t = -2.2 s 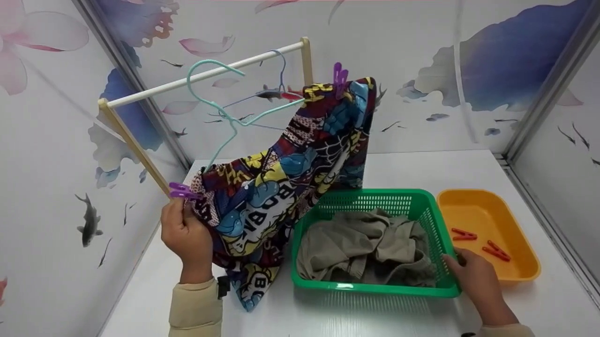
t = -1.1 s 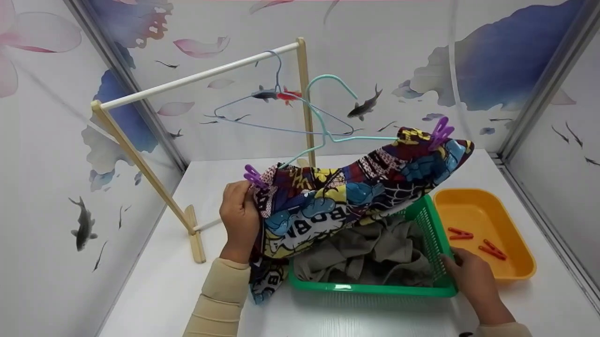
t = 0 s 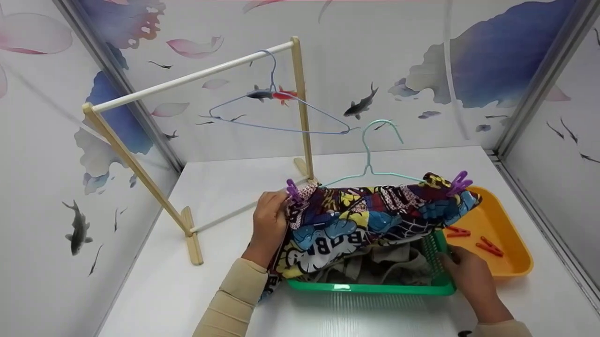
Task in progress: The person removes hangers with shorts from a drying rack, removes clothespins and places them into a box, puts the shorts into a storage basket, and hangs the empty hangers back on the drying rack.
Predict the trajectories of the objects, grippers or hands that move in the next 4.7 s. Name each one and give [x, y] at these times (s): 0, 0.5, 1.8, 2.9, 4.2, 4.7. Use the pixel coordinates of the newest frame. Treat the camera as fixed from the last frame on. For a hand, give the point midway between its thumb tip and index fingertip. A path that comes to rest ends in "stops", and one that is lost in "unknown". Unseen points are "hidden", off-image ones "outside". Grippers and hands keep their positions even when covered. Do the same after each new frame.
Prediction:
colorful patterned shorts: [366, 225] [362, 230] [357, 236] stops
mint green hanger: [369, 174] [376, 187] [378, 208] [374, 216] [372, 220] [371, 222]
purple clothespin: [458, 183] [457, 203] [452, 226] [452, 230] stops
purple clothespin: [293, 192] [302, 200] [308, 218] [306, 232] [308, 237] [308, 238]
left hand: [292, 198] [301, 207] [307, 224] [306, 237] [307, 241] [306, 243]
right hand: [447, 252] [447, 252] [477, 240] [455, 231] stops

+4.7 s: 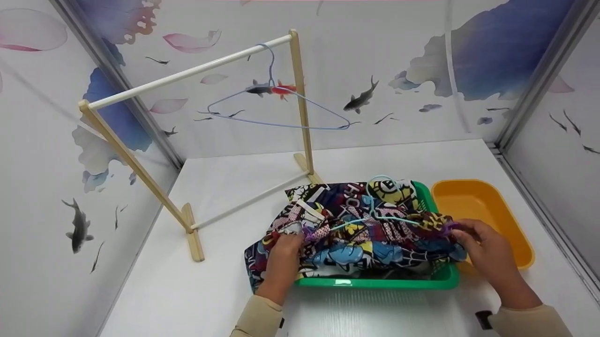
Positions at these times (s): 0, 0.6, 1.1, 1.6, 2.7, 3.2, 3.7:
purple clothespin: [450, 227] [452, 228] [459, 223] [478, 217] [491, 217] [488, 230] hidden
right hand: [457, 227] [463, 226] [472, 221] [488, 216] [487, 217] [482, 234] [477, 245]

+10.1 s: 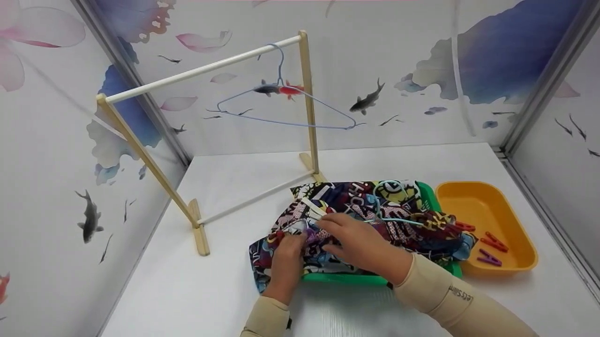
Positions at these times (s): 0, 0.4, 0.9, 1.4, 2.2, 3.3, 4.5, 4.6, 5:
purple clothespin: [312, 235] [312, 235] [312, 235] [311, 234] [310, 236] [309, 237] [313, 237] [316, 237] [329, 235]
right hand: [324, 236] [317, 235] [314, 232] [312, 234] [312, 239] [311, 240] [318, 238] [320, 238] [330, 237]

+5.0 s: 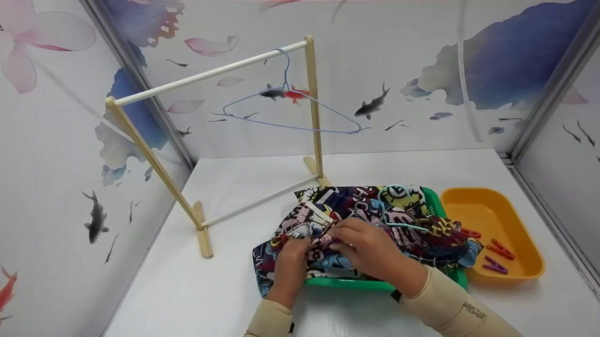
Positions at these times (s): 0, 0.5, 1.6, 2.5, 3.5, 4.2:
purple clothespin: [333, 240] [351, 242] [409, 236] [451, 229] [478, 213] [489, 207]
right hand: [334, 241] [349, 246] [409, 237] [450, 230] [475, 217] [482, 214]

